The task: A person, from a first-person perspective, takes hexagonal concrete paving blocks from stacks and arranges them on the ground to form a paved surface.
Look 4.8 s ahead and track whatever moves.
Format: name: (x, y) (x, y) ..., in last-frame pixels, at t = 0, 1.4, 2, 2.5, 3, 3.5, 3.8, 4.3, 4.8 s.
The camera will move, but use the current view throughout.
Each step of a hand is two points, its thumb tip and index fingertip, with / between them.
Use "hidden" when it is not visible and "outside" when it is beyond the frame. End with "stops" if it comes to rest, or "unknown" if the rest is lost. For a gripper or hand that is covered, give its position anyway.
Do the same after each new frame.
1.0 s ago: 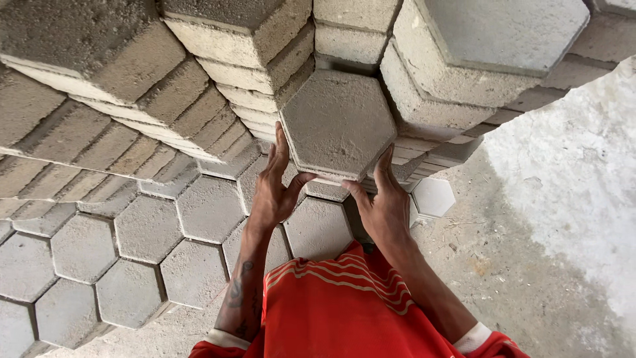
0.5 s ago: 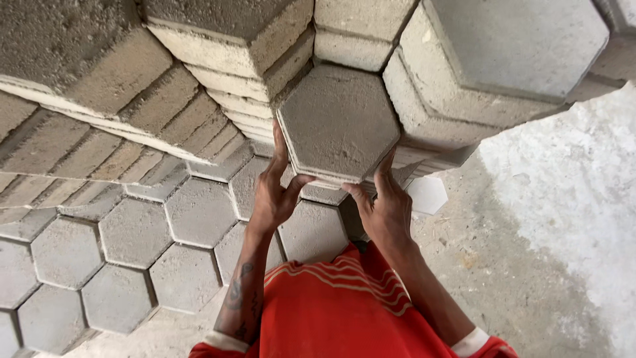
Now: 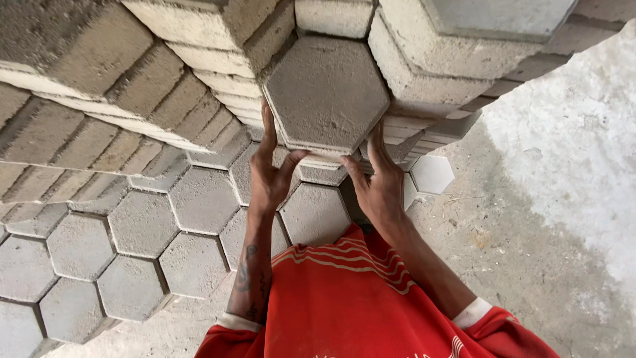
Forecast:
dark grey hexagonal paving block: (327, 94) (326, 96) (329, 92) (330, 98) (330, 109) (345, 135) hidden hidden hidden
grey-brown hexagonal paving block: (350, 199) (350, 199) (350, 199) (350, 199) (350, 199) (350, 199) (350, 199) (350, 199) (364, 207)
left hand: (310, 150)/(266, 105) (321, 158)/(267, 107) (321, 149)/(270, 108) (321, 161)/(274, 120) (329, 186)/(329, 160) (350, 221)/(348, 200) (382, 280)/(382, 267) (361, 249)/(368, 253) (358, 235)/(350, 227)
right hand: (344, 159)/(372, 122) (345, 159)/(371, 124) (348, 155)/(371, 122) (350, 158)/(372, 127) (369, 180)/(363, 151) (413, 215)/(397, 193) (428, 242)/(423, 250) (380, 191)/(386, 183) (386, 211)/(393, 198)

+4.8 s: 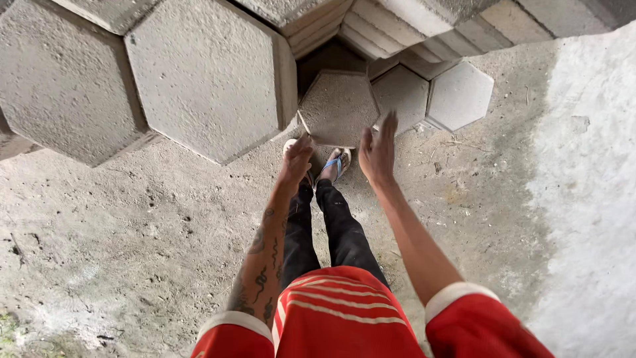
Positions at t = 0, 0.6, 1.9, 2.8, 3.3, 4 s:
grey-brown hexagonal paving block: (339, 107) (333, 110) (333, 110) (341, 116) (343, 128) (349, 306)
left hand: (311, 149)/(306, 131) (278, 162)/(277, 158) (313, 161)/(308, 150) (338, 145)/(308, 122) (322, 148)/(306, 132) unknown
right hand: (368, 127)/(389, 111) (338, 132)/(333, 99) (376, 98)/(376, 82) (365, 113)/(375, 97) (362, 123)/(375, 107) outside

